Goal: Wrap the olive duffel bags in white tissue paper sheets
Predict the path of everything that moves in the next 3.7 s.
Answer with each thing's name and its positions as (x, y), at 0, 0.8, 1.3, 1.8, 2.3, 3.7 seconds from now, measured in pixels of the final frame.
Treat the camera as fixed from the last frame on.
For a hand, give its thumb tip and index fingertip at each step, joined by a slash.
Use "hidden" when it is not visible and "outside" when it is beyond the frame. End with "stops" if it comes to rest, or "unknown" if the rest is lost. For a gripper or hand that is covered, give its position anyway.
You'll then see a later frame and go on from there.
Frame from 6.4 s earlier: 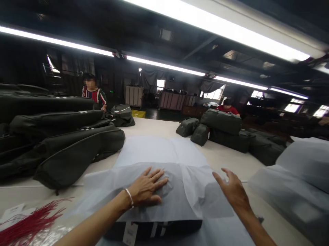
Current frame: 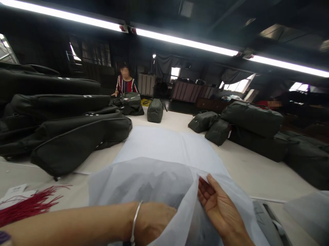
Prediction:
white tissue paper sheet: (170, 198) (139, 241) (140, 210) (140, 200) (154, 201) (162, 205)
right hand: (205, 175)/(206, 176) (203, 178)/(203, 174) (203, 179)/(204, 175) (210, 183)/(210, 177) (207, 178)/(207, 176) (263, 235)/(268, 223)

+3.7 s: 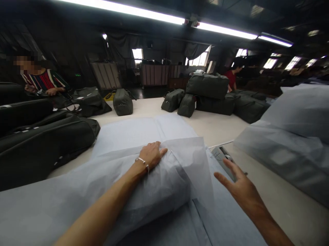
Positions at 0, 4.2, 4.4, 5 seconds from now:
white tissue paper sheet: (136, 188) (143, 179) (140, 178) (145, 174)
right hand: (211, 171)/(216, 161) (162, 157)/(165, 161) (162, 153)/(168, 157) (160, 148)/(166, 149)

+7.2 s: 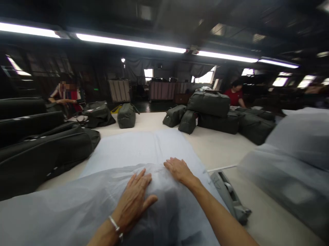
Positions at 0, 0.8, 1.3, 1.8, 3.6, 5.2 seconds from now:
white tissue paper sheet: (126, 205) (139, 203) (133, 211) (126, 211) (63, 240) hidden
left hand: (155, 196)/(152, 179) (153, 193)/(153, 179) (154, 192)/(152, 179) (161, 200)/(154, 180) outside unknown
right hand: (166, 163)/(166, 167) (243, 200)/(242, 202) (251, 221)/(254, 227) (191, 179)/(194, 181) unknown

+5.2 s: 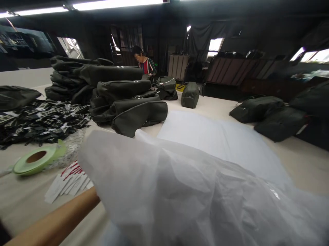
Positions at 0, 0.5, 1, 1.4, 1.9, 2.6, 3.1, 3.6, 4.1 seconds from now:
white tissue paper sheet: hidden (169, 241) outside (139, 236) (136, 226) (143, 234) (157, 239) (171, 231) (165, 219)

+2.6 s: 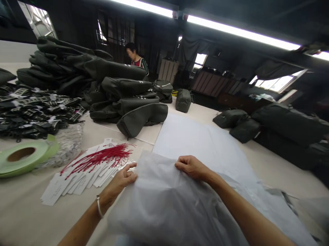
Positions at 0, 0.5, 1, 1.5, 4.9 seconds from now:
white tissue paper sheet: (177, 205) (192, 204) (199, 198) (191, 193) (213, 206)
left hand: (138, 173)/(137, 163) (199, 207)/(199, 206) (190, 201)/(196, 190) (177, 195)/(174, 174) (224, 216)/(210, 191)
right hand: (175, 165)/(181, 170) (178, 162)/(183, 168) (211, 183)/(213, 185) (207, 178)/(209, 183) (269, 182)/(269, 183)

